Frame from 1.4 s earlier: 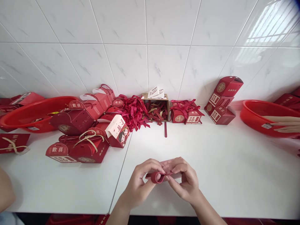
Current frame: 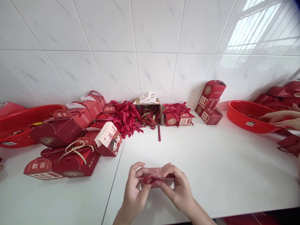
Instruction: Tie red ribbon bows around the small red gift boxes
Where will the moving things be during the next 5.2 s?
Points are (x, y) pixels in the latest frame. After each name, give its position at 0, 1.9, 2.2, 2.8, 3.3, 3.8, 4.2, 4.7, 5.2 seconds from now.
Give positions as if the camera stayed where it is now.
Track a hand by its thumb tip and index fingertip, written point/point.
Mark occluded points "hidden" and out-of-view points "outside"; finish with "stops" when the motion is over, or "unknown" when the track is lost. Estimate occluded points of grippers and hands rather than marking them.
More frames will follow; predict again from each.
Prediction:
small dark red gift box with strap handle: (156, 178) (193, 109) stops
red and white gift box with cartoon couple: (109, 139) (109, 139) (109, 139) (113, 142) (117, 142) (125, 145) (156, 144) stops
short dark red handle strap: hidden hidden hidden hidden (154, 123) (161, 129) (169, 190) (159, 193) (154, 193)
left hand: (151, 178)/(144, 166) (130, 183)/(127, 173) (103, 153)/(93, 148) (108, 144)/(94, 139) (110, 145)/(109, 141) (118, 146)/(119, 143) (142, 158)/(136, 146) (156, 183)/(155, 197) (152, 184)/(151, 197)
right hand: (159, 182)/(162, 179) (198, 121)/(203, 120) (200, 134)/(205, 130) (177, 138)/(176, 135) (152, 128)/(154, 126) (168, 133)/(169, 134) (181, 162)/(181, 163) (167, 185)/(159, 203) (165, 186)/(152, 197)

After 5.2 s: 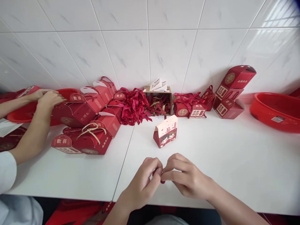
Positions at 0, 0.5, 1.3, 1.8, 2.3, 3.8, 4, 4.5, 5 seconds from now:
red and white gift box with cartoon couple: (166, 132) (166, 132) (172, 150) (174, 153) (174, 156) (178, 158) (178, 159) (179, 159) (175, 159)
short dark red handle strap: (162, 178) (161, 180) (159, 161) (173, 150) (170, 154) (169, 162) (168, 160) (168, 163) (168, 171)
left hand: (160, 169)/(159, 181) (162, 163)/(161, 175) (170, 142)/(169, 144) (170, 146)/(172, 149) (169, 149)/(172, 149) (171, 161)/(175, 158) (171, 158)/(175, 156) (170, 161)/(175, 160) (168, 170)/(173, 163)
right hand: (173, 173)/(160, 181) (175, 172)/(163, 176) (177, 151)/(175, 151) (178, 149)/(174, 148) (179, 152)/(174, 151) (179, 167)/(186, 164) (179, 167)/(185, 163) (179, 166)/(185, 162) (178, 168)/(177, 160)

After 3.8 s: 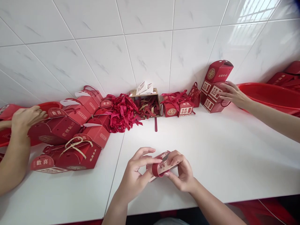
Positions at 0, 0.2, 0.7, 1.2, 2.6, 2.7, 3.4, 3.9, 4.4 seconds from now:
red and white gift box with cartoon couple: (162, 165) (163, 166) (163, 166) (158, 168) (158, 170) (159, 169) (202, 104) stops
short dark red handle strap: (156, 169) (155, 167) (155, 170) (155, 179) (154, 165) (154, 165) hidden hidden hidden
left hand: (157, 167)/(162, 163) (157, 165)/(162, 162) (157, 167)/(161, 165) (156, 177)/(160, 169) (157, 168)/(157, 164) (157, 168)/(155, 158) unknown
right hand: (167, 172)/(172, 168) (167, 172)/(172, 167) (167, 171)/(172, 166) (166, 173)/(163, 166) (165, 172)/(165, 166) (168, 176)/(165, 162) (202, 108)/(206, 106) (201, 123)/(208, 119) (199, 133)/(202, 129)

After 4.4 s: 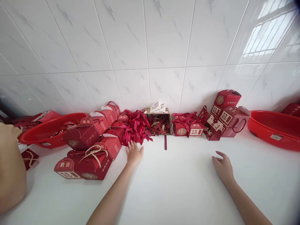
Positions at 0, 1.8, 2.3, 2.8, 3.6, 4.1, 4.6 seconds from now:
square red gift box with gold rope handles: (95, 163) hidden (99, 165) (123, 173) (162, 165) stops
long red satin ribbon: hidden (208, 152) (208, 148) (209, 140) (194, 135) (189, 141) (179, 144)
long red satin ribbon: hidden (191, 166) (207, 158) stops
right hand: (212, 156)/(215, 152) (222, 149)/(224, 151) unknown

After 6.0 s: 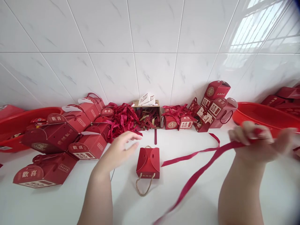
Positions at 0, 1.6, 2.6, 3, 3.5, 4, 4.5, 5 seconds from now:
square red gift box with gold rope handles: (148, 163) (149, 164) (159, 167) (158, 166) (159, 165) (160, 168) (161, 169) (158, 171)
long red satin ribbon: (217, 154) (187, 154) (173, 177) (156, 156) (160, 159) (168, 162) (166, 161) (162, 163)
left hand: (139, 143)/(141, 140) (146, 162)/(142, 156) unknown
right hand: (289, 133)/(259, 141) (224, 145)/(219, 144) (153, 151)/(152, 157) (155, 148)/(153, 151) (173, 150)/(178, 157) (170, 162)/(176, 170) (176, 164)/(180, 160) (171, 171)/(166, 168)

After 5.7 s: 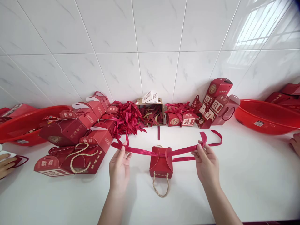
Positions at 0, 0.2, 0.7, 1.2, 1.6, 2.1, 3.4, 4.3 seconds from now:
long red satin ribbon: (161, 154) (161, 154) (164, 153) (165, 154) (165, 138) (162, 145) (160, 155) (158, 157)
left hand: (125, 146)/(126, 142) (132, 133)/(137, 132) (154, 122)/(156, 119) (160, 127)/(161, 117) (168, 140)/(157, 114) (159, 140)/(159, 125) (135, 153)/(135, 150) (152, 156)/(145, 158)
right hand: (198, 146)/(198, 143) (195, 133)/(193, 131) (189, 122)/(186, 124) (187, 121)/(187, 124) (167, 141)/(162, 141) (171, 142)/(162, 144) (196, 149)/(196, 145) (177, 156)/(185, 168)

